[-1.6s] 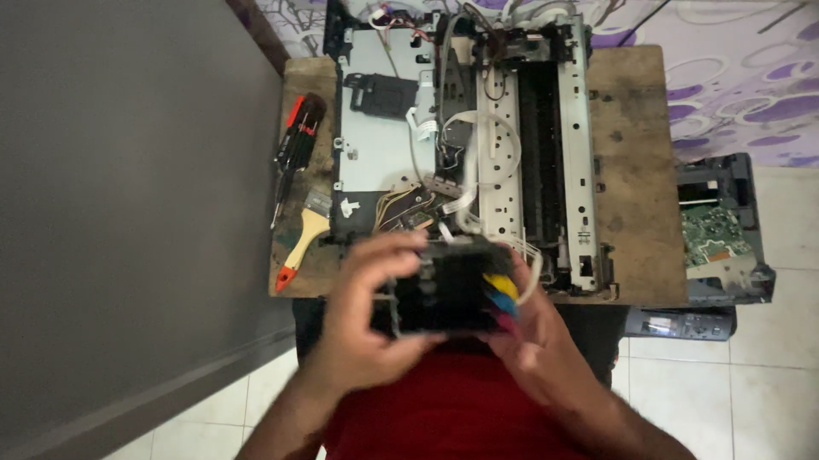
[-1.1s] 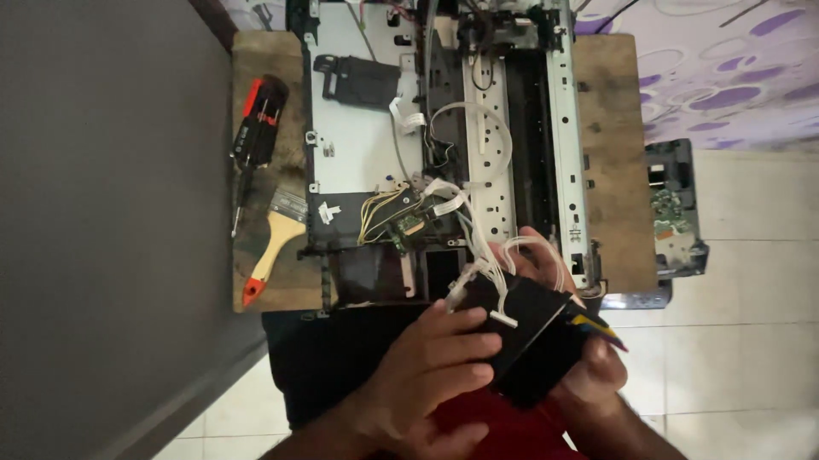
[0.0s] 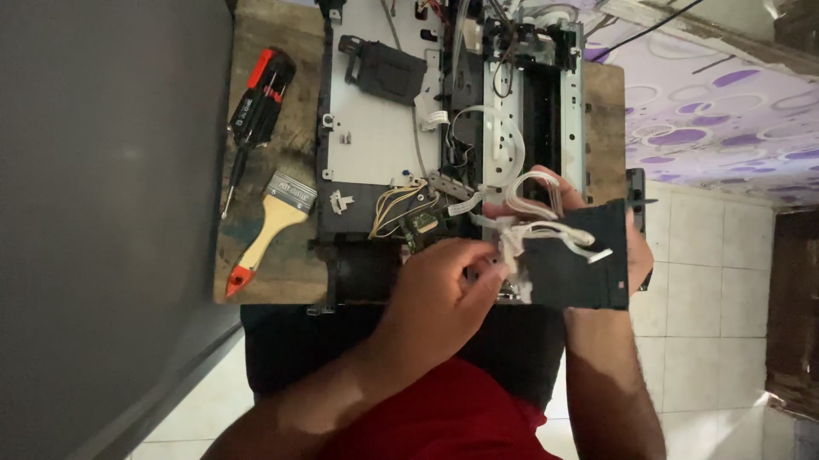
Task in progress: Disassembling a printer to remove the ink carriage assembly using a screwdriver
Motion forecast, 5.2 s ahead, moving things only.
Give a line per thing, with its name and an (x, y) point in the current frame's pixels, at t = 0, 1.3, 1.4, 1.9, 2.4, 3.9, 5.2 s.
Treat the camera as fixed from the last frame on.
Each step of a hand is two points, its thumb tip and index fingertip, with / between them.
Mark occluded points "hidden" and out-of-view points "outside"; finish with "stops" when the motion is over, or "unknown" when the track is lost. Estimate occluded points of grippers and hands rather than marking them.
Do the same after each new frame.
black ink carriage assembly with coloured tabs: (573, 258) (549, 290) (542, 308) (490, 338) (504, 322) (511, 318) (510, 318)
left hand: (501, 269)/(502, 255) (486, 326)/(464, 249) (491, 358)/(468, 301) (492, 379)/(468, 301) (463, 325)/(470, 303) (472, 311)/(469, 283) (447, 312)/(450, 298)
right hand: (621, 210)/(536, 172) (620, 255)/(548, 193) (621, 276)/(557, 212) (502, 363)/(562, 250) (518, 341)/(589, 244) (530, 337)/(524, 329) (536, 346)/(536, 293)

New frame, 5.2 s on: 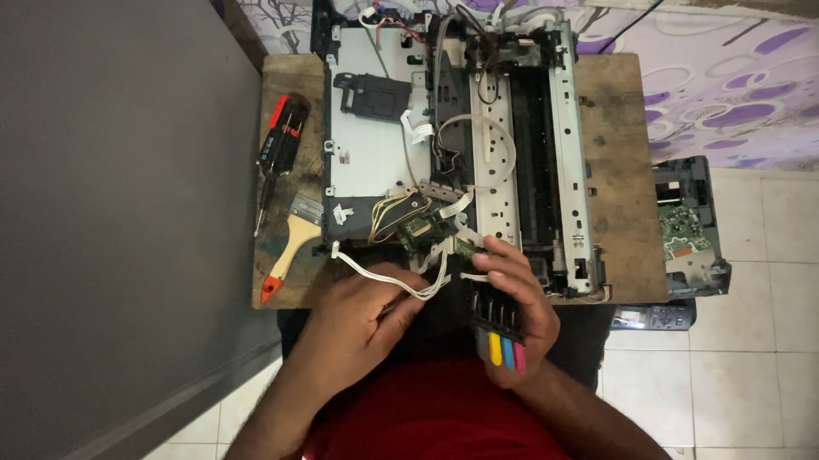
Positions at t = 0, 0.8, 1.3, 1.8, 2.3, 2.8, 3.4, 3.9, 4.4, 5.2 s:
black ink carriage assembly with coloured tabs: (471, 304) (449, 301) (405, 315) (396, 283) (396, 284) (400, 278) (391, 275) (389, 276) (383, 265) (380, 264)
small perforated metal bracket: (440, 192) (440, 192) (440, 192) (440, 192) (440, 192) (440, 192) (453, 192) (468, 192) (440, 310) (434, 298)
left hand: (417, 302)/(422, 289) (398, 359)/(401, 294) (359, 308)/(365, 294) (346, 277)/(360, 269) (395, 318)/(368, 269) (381, 304)/(373, 270) (372, 285)/(378, 256) (378, 266)/(371, 284) (365, 254)/(364, 293) (350, 261)/(358, 297)
right hand: (487, 327)/(490, 279) (455, 315)/(487, 243) (411, 389)/(465, 248) (412, 338)/(439, 227) (423, 341)/(478, 218) (458, 208)/(461, 189) (440, 189)/(453, 192) (473, 203)/(479, 199) (446, 315)/(447, 308) (445, 314)/(443, 297)

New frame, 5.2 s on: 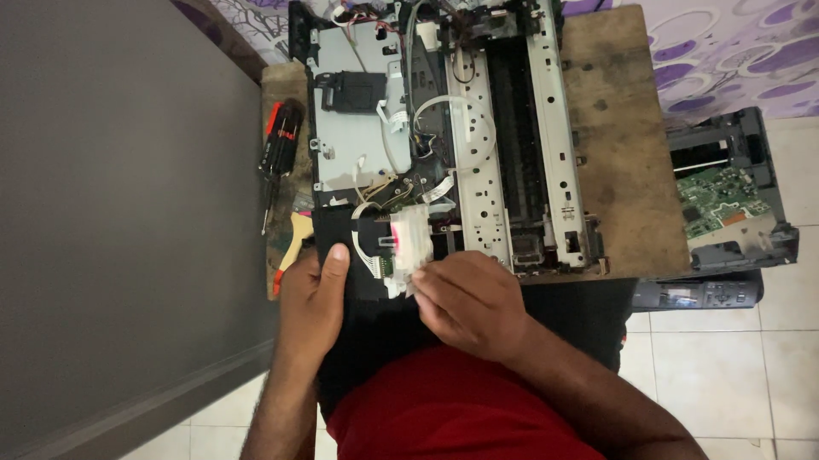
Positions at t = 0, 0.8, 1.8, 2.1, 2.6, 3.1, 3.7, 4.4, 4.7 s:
black ink carriage assembly with coloured tabs: (365, 250) (365, 251) (364, 249) (363, 246) (362, 244) (358, 252) (357, 267) (408, 205) (402, 211)
left hand: (334, 249)/(348, 282) (334, 246)/(351, 276) (332, 248)/(346, 286) (334, 237)/(351, 282) (332, 241)/(345, 288) (333, 245)/(342, 278) (347, 275)/(332, 236) (413, 297)/(395, 249) (405, 297)/(408, 269)
right hand: (417, 292)/(410, 276) (416, 294)/(407, 277) (419, 283)/(412, 272) (417, 281)/(415, 269) (418, 288)/(420, 264) (409, 267)/(417, 188) (380, 314)/(345, 199) (429, 262)/(419, 150) (425, 263)/(417, 151)

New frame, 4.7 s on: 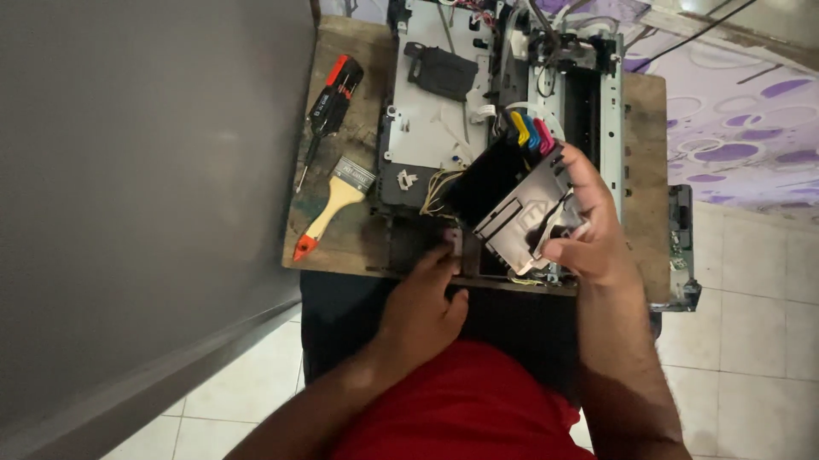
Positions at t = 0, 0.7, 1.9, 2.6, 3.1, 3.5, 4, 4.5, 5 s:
black ink carriage assembly with coloured tabs: (514, 199) (516, 205) (513, 204) (558, 187) (457, 251) (434, 248) (425, 246) (429, 249) (430, 251)
left hand: (463, 285)/(461, 259) (456, 283)/(454, 259) (459, 286)/(434, 280) (435, 304)/(422, 262) (365, 258)/(364, 233) (388, 261)/(393, 231) (409, 279)/(409, 251) (408, 257)/(411, 237) (406, 260)/(401, 248)
right hand: (538, 253)/(539, 146) (541, 251)/(543, 147) (538, 261)/(544, 142) (572, 253)/(598, 143) (464, 297)/(476, 212) (449, 286)/(449, 208) (446, 276)/(440, 200) (461, 313)/(483, 183) (477, 210)/(463, 184)

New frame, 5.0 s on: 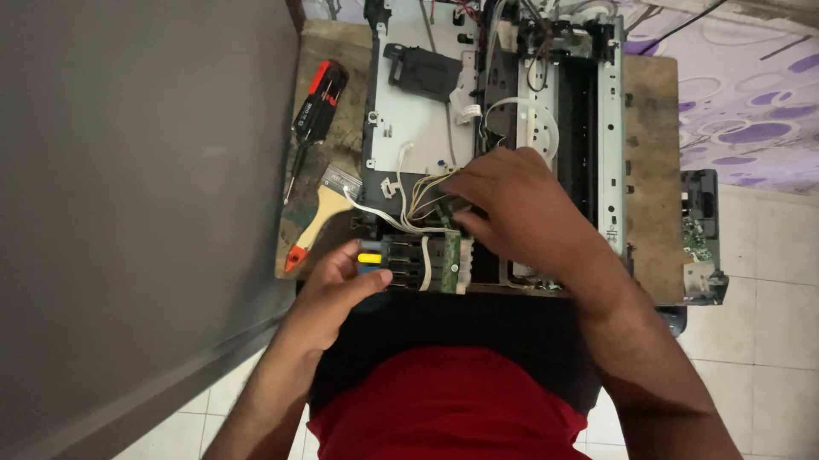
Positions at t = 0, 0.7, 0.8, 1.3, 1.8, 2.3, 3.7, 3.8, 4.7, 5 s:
small green circuit board with yellow wires: (450, 208) (462, 202) (470, 194) (490, 167) (481, 177) (481, 176) hidden hidden hidden hidden
left hand: (390, 271)/(386, 259) (389, 273)/(386, 246) (375, 277)/(372, 249) (395, 276)/(390, 245) (394, 269)/(388, 258) (393, 257)/(386, 266) (386, 220)/(383, 207) (388, 224)/(384, 212) (395, 219)/(395, 214) (406, 222)/(402, 217)
right hand: (460, 219)/(443, 192) (473, 185)/(447, 174) (481, 175)/(457, 160) (503, 161)/(490, 143) (498, 166)/(479, 139) (473, 280)/(470, 235) (454, 204)/(434, 172) (441, 194)/(433, 182) (414, 198)/(424, 197) (423, 194)/(439, 186)

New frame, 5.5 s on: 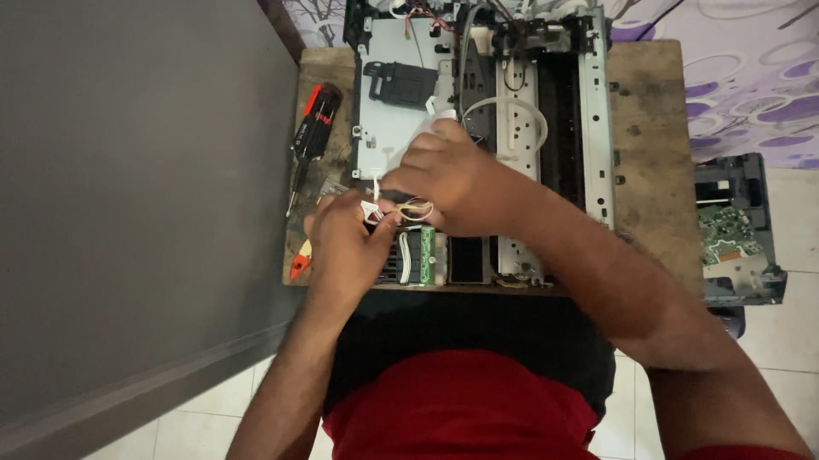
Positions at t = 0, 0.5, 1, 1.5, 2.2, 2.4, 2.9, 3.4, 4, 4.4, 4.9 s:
right hand: (398, 200)/(393, 188) (415, 211)/(385, 186) (428, 196)/(383, 167) (430, 223)/(390, 159) (432, 200)/(419, 169) (439, 218)/(447, 211) (435, 221)/(451, 220) (435, 197)/(446, 196) (442, 162)/(452, 158) (406, 234)/(372, 168) (392, 208)/(393, 178)

